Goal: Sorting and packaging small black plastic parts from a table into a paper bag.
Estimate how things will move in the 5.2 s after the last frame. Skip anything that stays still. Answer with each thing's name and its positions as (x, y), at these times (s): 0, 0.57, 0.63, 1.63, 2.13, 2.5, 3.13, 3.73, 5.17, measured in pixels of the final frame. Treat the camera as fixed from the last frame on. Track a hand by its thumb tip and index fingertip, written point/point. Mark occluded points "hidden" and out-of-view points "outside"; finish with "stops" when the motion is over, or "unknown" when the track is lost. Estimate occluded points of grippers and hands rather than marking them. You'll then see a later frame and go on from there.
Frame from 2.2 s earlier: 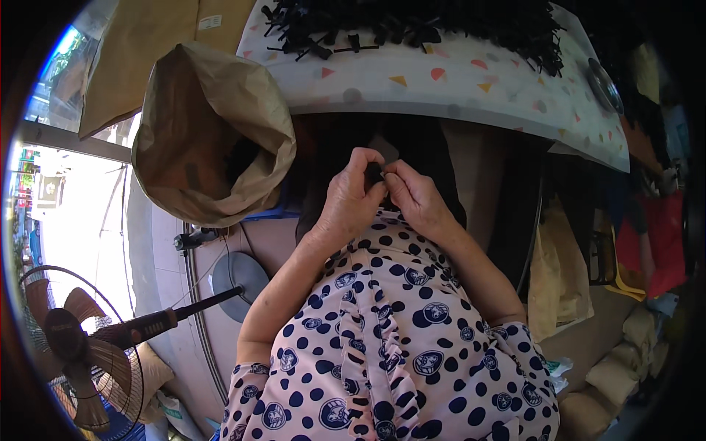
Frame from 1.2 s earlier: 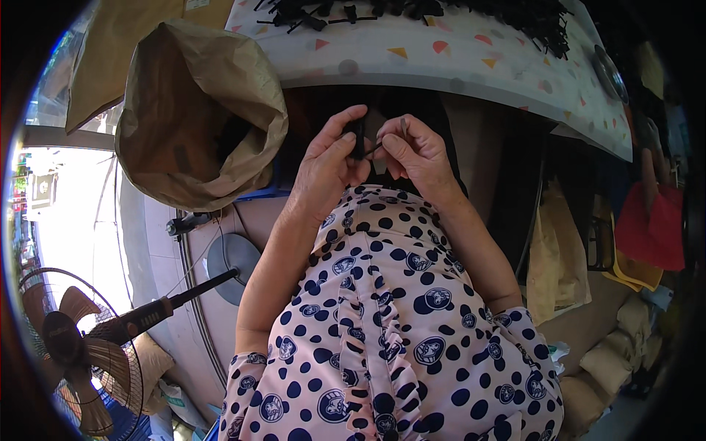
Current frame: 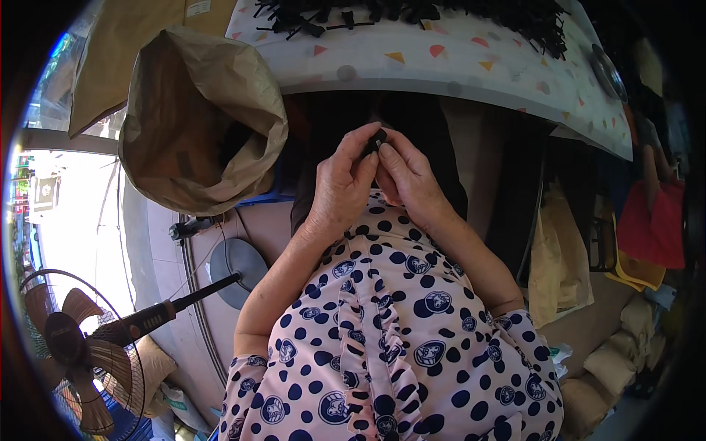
small black plastic part: (375, 141) (266, 126) (228, 129) hidden hidden hidden hidden hidden hidden
small black plastic part: (349, 20) (349, 20) (349, 20) (356, 151) (363, 167) (358, 153) (373, 174) (372, 153) (257, 146)
small metal trimming blade: (378, 144) (347, 58) (344, 51) (389, 165) (372, 166) (366, 153) (387, 149) (377, 159) (450, 24)
left hand: (372, 155)/(375, 128) (267, 137)/(262, 114) (238, 137)/(229, 116) (371, 166)/(361, 142) (368, 178)/(365, 159) (364, 162)/(361, 143) (368, 177)/(383, 153) (371, 170)/(373, 144) (257, 143)/(251, 122)
right hand: (383, 145)/(366, 136) (323, 98)/(321, 85) (336, 68)/(338, 50) (387, 168)/(382, 164) (376, 169)/(374, 173) (374, 158)/(367, 161) (376, 163)/(369, 159) (385, 158)/(368, 152) (442, 26)/(450, 27)

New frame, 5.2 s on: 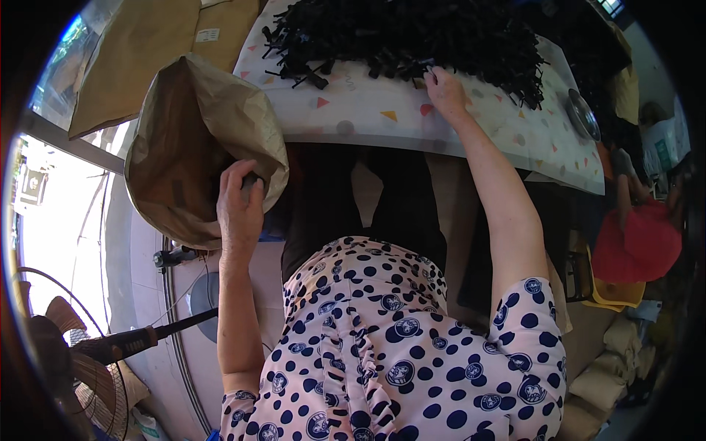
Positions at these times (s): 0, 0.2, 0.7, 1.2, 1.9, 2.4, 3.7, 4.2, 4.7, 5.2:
small black plastic part: hidden hidden (344, 132) (329, 189) (329, 211) (330, 205) (340, 204) (340, 191) hidden hidden
small metal trimming blade: (430, 71) (466, 64) (379, 130) (341, 185) (336, 211) hidden (344, 204) (364, 170) (384, 135) (404, 102)
left hand: (255, 184)/(250, 164) (259, 186)/(254, 165) (336, 183)/(312, 131) (329, 207)/(320, 179) (335, 221)/(332, 203) (336, 213)/(334, 196) (339, 214)/(340, 194) (339, 202)/(342, 178) (212, 178)/(210, 160) (287, 170)/(291, 153)
right hand: (423, 73)/(431, 74) (455, 64)/(459, 73) (369, 134)/(378, 152) (334, 189)/(336, 207) (341, 215)/(339, 218) (345, 203)/(339, 206) (349, 206)/(337, 199) (345, 192)/(332, 181) (405, 78)/(418, 74) (401, 111)/(408, 120)

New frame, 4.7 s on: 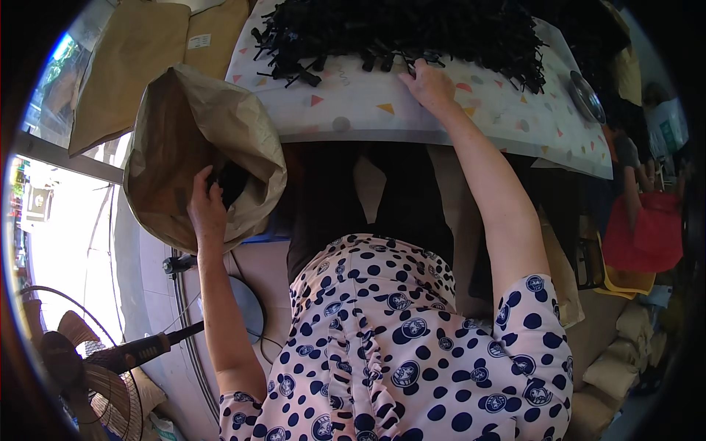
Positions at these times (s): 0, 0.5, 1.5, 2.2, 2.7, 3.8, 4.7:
small black plastic part: hidden (385, 101) (353, 208) (359, 212) (338, 195) (342, 218) (257, 159)
small metal trimming blade: (383, 138) (403, 103) (360, 218) (361, 212) (365, 206) (351, 222) (412, 109)
left hand: (213, 186)/(211, 168) (283, 178)/(289, 159) (353, 219)/(354, 195) (356, 221)/(361, 201) (338, 208)/(334, 184) (348, 229)/(348, 208) (268, 163)/(259, 148)
right hand: (405, 77)/(418, 72) (399, 112)/(408, 121) (371, 215)/(360, 203) (362, 214)/(353, 202) (367, 208)/(359, 199) (355, 220)/(349, 228) (413, 118)/(413, 106)

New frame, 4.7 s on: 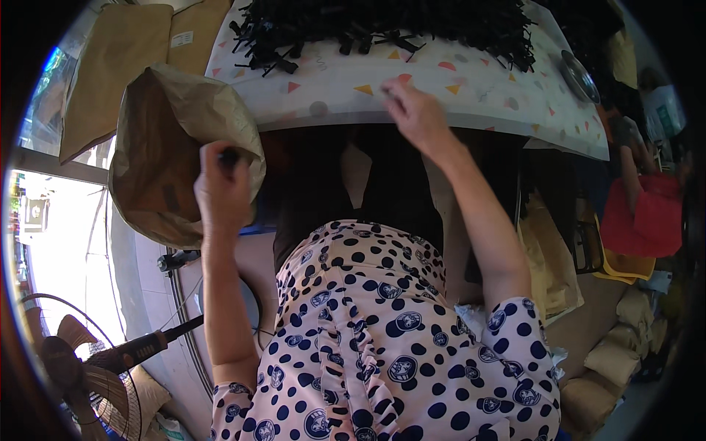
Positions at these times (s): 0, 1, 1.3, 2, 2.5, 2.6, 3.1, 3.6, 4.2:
small black plastic part: (406, 45) (353, 166) (355, 177) (350, 180) (352, 180) (349, 180) (329, 177) (350, 192) (339, 187)
small metal trimming blade: (387, 93) (325, 194) (334, 200) (339, 198) (337, 196) (341, 195) (361, 189) (358, 187) (335, 198)
left hand: (240, 162)/(229, 147) (326, 207)/(321, 176) (334, 215)/(334, 189) (335, 210)/(333, 185) (333, 206)/(335, 184) (328, 204)/(332, 184) (318, 196)/(316, 175) (342, 214)/(343, 189) (334, 209)/(332, 189)
right hand: (388, 101)/(387, 90) (326, 196)/(325, 198) (333, 203)/(334, 200) (342, 201)/(334, 193) (337, 199)/(329, 190) (335, 196)/(327, 189) (346, 196)/(341, 192) (344, 201)/(346, 203) (338, 200)/(333, 206)

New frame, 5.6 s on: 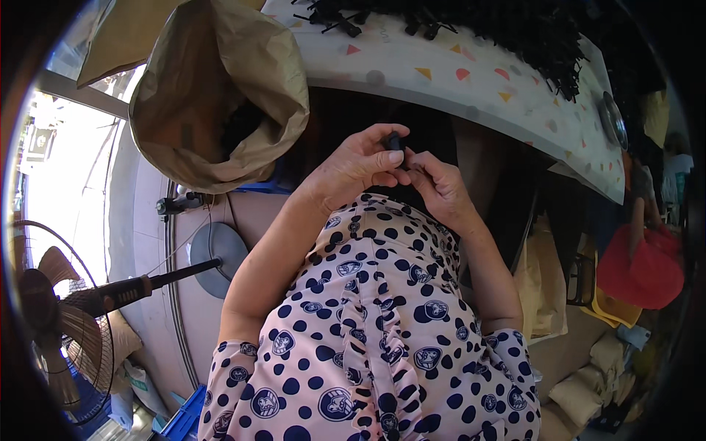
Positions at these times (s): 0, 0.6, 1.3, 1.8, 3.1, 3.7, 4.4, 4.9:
small black plastic part: (393, 142) (385, 160) (387, 153) (404, 165) (400, 131) (260, 89) hidden hidden
small black plastic part: (430, 31) (430, 31) (430, 31) (430, 31) (430, 31) (430, 31) (386, 153) (375, 167)
small metal trimming blade: (410, 166) (394, 161) (412, 153) (424, 148) hidden (460, 27) (404, 147) (400, 164)
left hand: (400, 153)/(407, 130) (393, 169)/(393, 152) (387, 159)/(391, 144) (403, 160)/(417, 143) (396, 139)/(408, 114) (271, 87)/(254, 57) (386, 167)/(391, 122) (400, 183)/(395, 160)
right hand: (410, 173)/(409, 171) (400, 163)/(395, 164) (401, 156)/(394, 156) (415, 156)/(409, 153) (404, 132)/(390, 120) (462, 34)/(466, 34) (404, 149)/(398, 169) (407, 163)/(394, 174)

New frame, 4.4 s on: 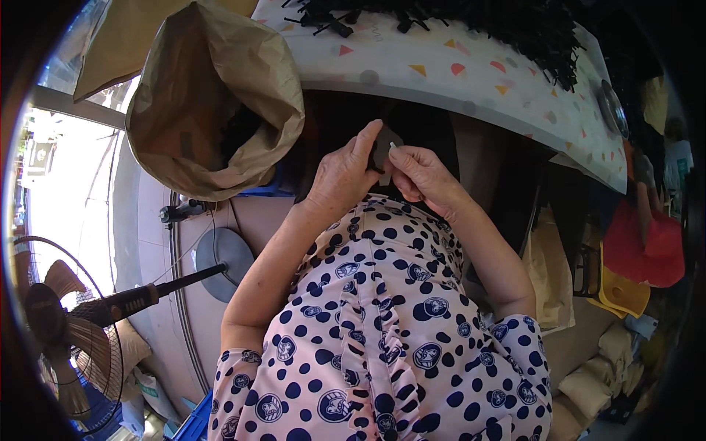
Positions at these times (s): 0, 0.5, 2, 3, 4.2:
small black plastic part: (381, 152) (371, 167) (360, 145) (373, 155) (290, 105)
small metal trimming blade: (393, 148) (390, 166) (386, 160) (386, 158) hidden
left hand: (377, 169)/(378, 123) (392, 185)/(386, 161) (376, 152)/(379, 136) (375, 166)/(380, 142) (291, 91)/(293, 68)
right hand: (392, 150)/(388, 170) (397, 164)/(385, 176) (397, 153)/(387, 154) (393, 157)/(375, 150) (376, 76)/(371, 69)

